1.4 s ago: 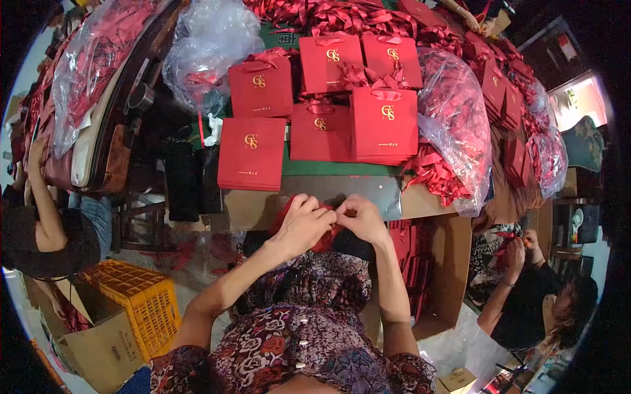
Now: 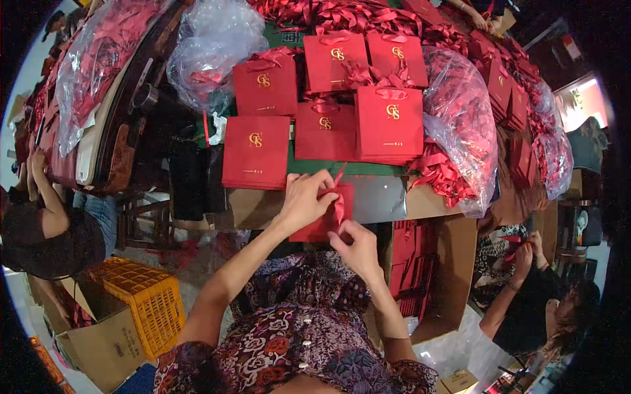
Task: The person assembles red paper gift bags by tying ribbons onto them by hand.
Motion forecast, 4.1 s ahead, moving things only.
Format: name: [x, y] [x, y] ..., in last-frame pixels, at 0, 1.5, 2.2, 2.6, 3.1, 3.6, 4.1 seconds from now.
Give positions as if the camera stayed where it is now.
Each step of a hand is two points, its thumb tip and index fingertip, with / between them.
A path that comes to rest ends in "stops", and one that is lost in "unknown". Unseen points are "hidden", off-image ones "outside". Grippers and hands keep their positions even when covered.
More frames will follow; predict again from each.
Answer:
red paper gift bag: [320, 213] [322, 210] [333, 216] [334, 215] [337, 222] [335, 224] [332, 225]
red satin ribbon: [339, 202] [352, 197] [364, 203] [355, 189] [360, 189] [356, 196] hidden
left hand: [333, 197]/[328, 187] [298, 221]/[291, 204] [317, 210]/[313, 186] [314, 208]/[315, 191] [320, 203]/[320, 197] [308, 202]/[311, 196] [321, 212]/[322, 206]
right hand: [332, 234]/[343, 234] [326, 223]/[329, 217] [331, 208]/[335, 205] [326, 203]/[333, 202] [328, 202]/[334, 201] [321, 201]/[329, 194] [332, 202]/[333, 202]

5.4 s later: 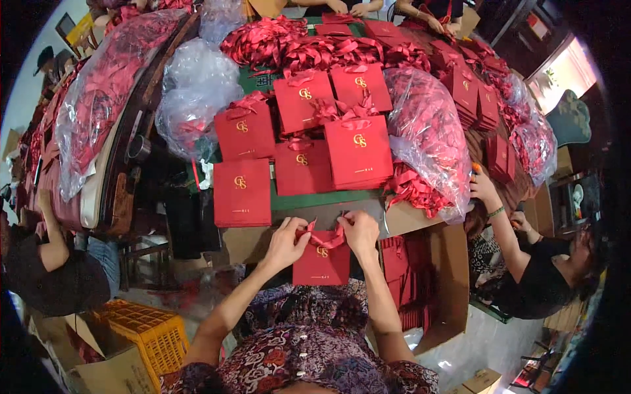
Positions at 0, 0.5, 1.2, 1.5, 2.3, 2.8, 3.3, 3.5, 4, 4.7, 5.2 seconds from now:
red paper gift bag: [321, 258] [323, 258] [325, 253] [317, 253] [301, 260] [284, 245] [304, 259] [302, 259] [295, 250] [308, 243] [311, 242]
red satin ribbon: [326, 239] [324, 244] [323, 247] [322, 236] [340, 221] [329, 219] [332, 214] [330, 213] [318, 218] [323, 197] [323, 196]
red satin ribbon: hidden hidden hidden hidden hidden hidden hidden hidden hidden [398, 197] [378, 211]
left hand: [307, 234]/[305, 224] [314, 223]/[309, 220] [321, 229]/[319, 227] [314, 240]/[311, 228] [295, 270]/[292, 252] [281, 258]/[277, 243] [299, 266]/[297, 254] [299, 267]/[299, 258] [289, 262]/[288, 250] [317, 270]/[325, 239] [316, 233]/[314, 210]
right hand: [340, 217]/[347, 218] [335, 220]/[339, 215] [326, 227]/[329, 224] [331, 223]/[334, 224] [356, 202]/[353, 206] [368, 220]/[364, 217] [330, 223]/[328, 227] [325, 223]/[324, 229] [330, 220]/[326, 224] [389, 213]/[389, 206] [357, 246]/[357, 242]

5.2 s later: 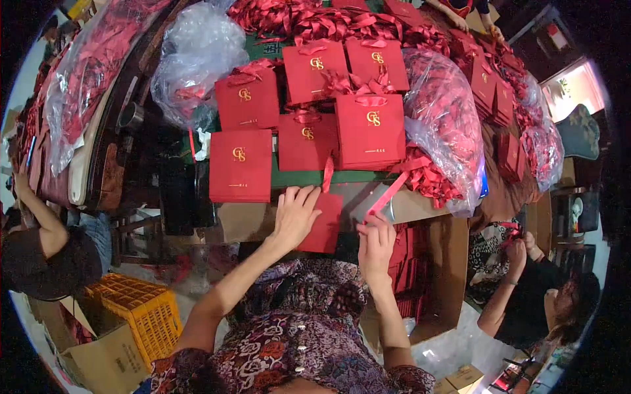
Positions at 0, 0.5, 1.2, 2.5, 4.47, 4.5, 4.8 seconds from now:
red satin ribbon: [328, 174] [326, 174] [322, 176] [328, 186] hidden hidden [314, 198]
red satin ribbon: [386, 196] [390, 201] [391, 213] [332, 208] [336, 200] [336, 200] [340, 213]
left hand: [318, 213]/[317, 189] [318, 213]/[320, 192] [318, 214]/[316, 196] [319, 214]/[321, 207] [329, 228]/[332, 223] [329, 228]/[333, 223] [336, 233]/[333, 231]
right hand: [361, 231]/[361, 228] [354, 236]/[354, 230] [351, 249]/[355, 250] [331, 217]/[336, 220] [341, 219]/[338, 215] [341, 219]/[338, 215] [346, 200]/[344, 199]

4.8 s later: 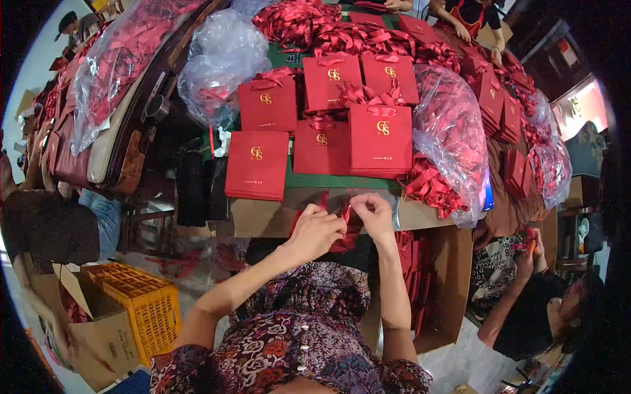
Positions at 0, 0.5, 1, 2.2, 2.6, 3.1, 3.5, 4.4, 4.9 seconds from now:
red paper gift bag: [323, 229] [318, 221] [331, 209] [319, 206] [333, 213] [339, 215] [339, 224] stops
red satin ribbon: [323, 200] hidden hidden [301, 176] [312, 178] [315, 180] [321, 190] [320, 194] [320, 198]
red satin ribbon: [347, 216] [347, 218] [370, 202] [358, 210] [352, 194] [357, 204] [363, 203] [364, 205] [358, 193]
left hand: [342, 235]/[340, 232] [328, 204]/[322, 197] [347, 181]/[347, 170] [351, 221]/[351, 210] [323, 227]/[323, 209] [322, 210]/[317, 189] [324, 217]/[324, 203] [327, 216]/[328, 211] [333, 219]/[329, 212]
right hand: [353, 204]/[352, 203] [362, 238]/[365, 239] [384, 219]/[390, 214] [378, 217]/[379, 214] [359, 221]/[358, 211] [341, 228]/[341, 222] [338, 213]/[342, 210] [335, 215]/[341, 214] [346, 210]/[347, 208]

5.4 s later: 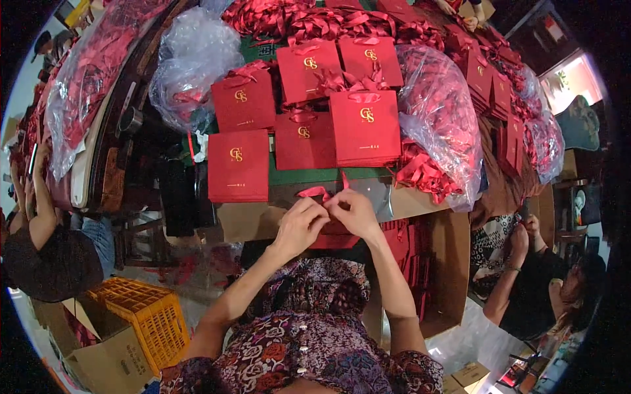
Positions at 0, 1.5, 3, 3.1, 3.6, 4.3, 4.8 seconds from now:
red paper gift bag: [331, 225] [336, 234] [325, 270] [324, 272] [321, 272] [290, 152] [308, 135]
red satin ribbon: [313, 192] [308, 188] [324, 212] [327, 214] [321, 212] hidden hidden
red satin ribbon: [344, 183] [342, 229] [346, 219] [343, 221] [340, 219] [288, 122] [306, 108]
left hand: [327, 220]/[324, 217] [334, 206]/[329, 203] [319, 271]/[319, 248] [319, 271]/[320, 254] [317, 269]/[318, 254] [286, 151]/[259, 127] [297, 134]/[267, 109]
right hand: [333, 203]/[332, 202] [339, 201]/[339, 197] [358, 199]/[356, 200] [354, 202]/[353, 203] [354, 198]/[356, 197] [358, 212]/[358, 205] [356, 212]/[356, 206]

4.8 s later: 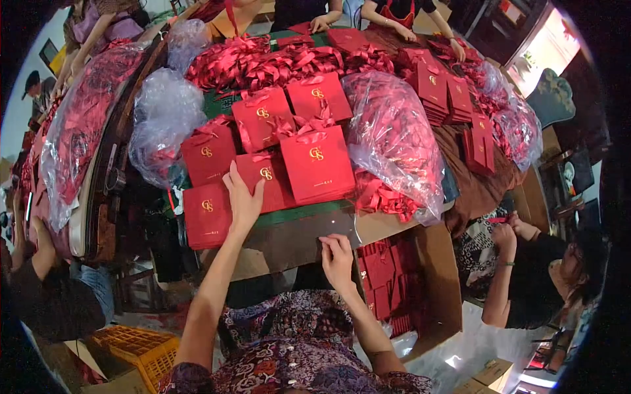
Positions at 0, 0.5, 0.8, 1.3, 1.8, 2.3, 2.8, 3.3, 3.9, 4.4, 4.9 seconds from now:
red paper gift bag: [209, 214] [209, 214] [209, 214] [209, 214] [209, 214] [209, 214] [216, 221] [285, 282] [292, 273] stops
red satin ribbon: hidden hidden [362, 206] [346, 227] [311, 286] [288, 289] [295, 301] [301, 272] [301, 258] [301, 256] [300, 266]
left hand: [260, 181]/[230, 161] [262, 186]/[244, 167] [270, 189]/[257, 169] [316, 274]/[329, 262] [309, 289]/[308, 286] [214, 213]/[207, 197] [216, 211]/[207, 197] [284, 265]/[283, 259] [290, 259]/[291, 252] [294, 262]/[294, 256] [293, 269]/[295, 264]
right hand: [326, 244]/[325, 239] [356, 223]/[361, 221] [360, 217]/[363, 216] [317, 281]/[324, 274] [316, 286]/[319, 284] [317, 286]/[322, 287] [325, 289]/[326, 288] [305, 274]/[306, 269] [305, 260]/[308, 256] [305, 260]/[309, 256] [303, 266]/[309, 258]

